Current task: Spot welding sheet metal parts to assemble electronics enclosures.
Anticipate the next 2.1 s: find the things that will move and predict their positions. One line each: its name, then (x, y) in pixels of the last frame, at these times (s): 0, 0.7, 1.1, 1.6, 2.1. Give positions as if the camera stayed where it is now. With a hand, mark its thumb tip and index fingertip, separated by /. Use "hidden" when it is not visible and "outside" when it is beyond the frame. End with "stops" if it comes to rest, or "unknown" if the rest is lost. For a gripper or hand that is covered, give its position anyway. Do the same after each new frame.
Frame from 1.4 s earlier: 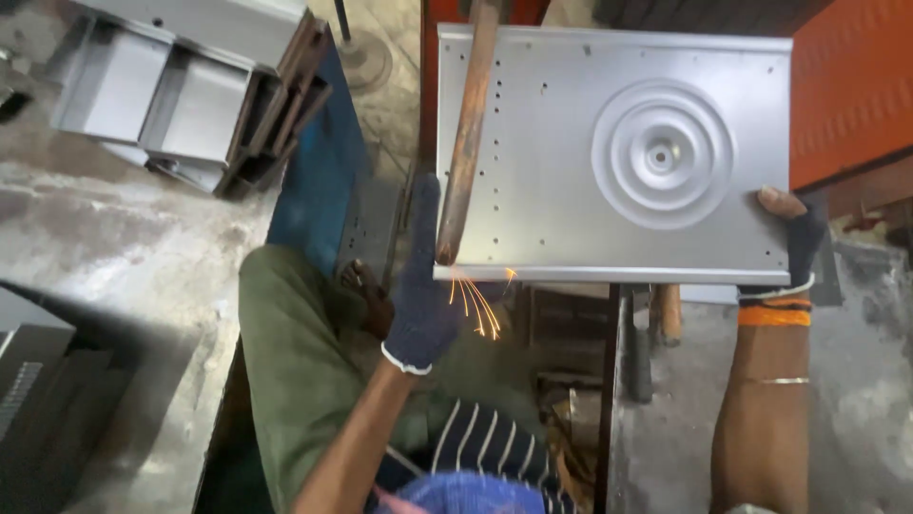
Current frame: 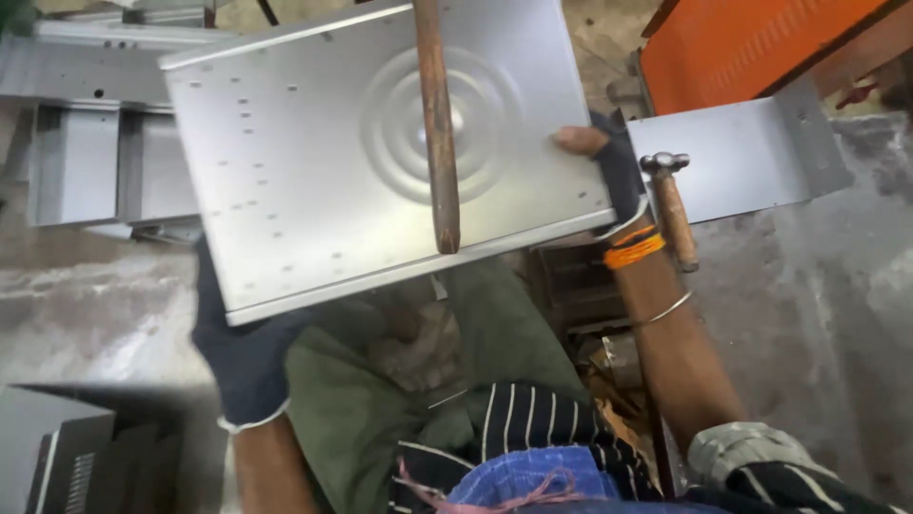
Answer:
silver sheet metal enclosure with embossed rings: (388, 154) (291, 151) (282, 165) (395, 163) (449, 178)
left hand: (315, 298)/(206, 228) (157, 280)/(133, 221) (180, 261)/(188, 218) (337, 247)/(353, 220) (346, 198)/(339, 197)
right hand: (563, 133)/(540, 127) (477, 149)/(458, 108) (446, 166)/(452, 125) (584, 174)/(567, 147) (558, 166)/(579, 114)

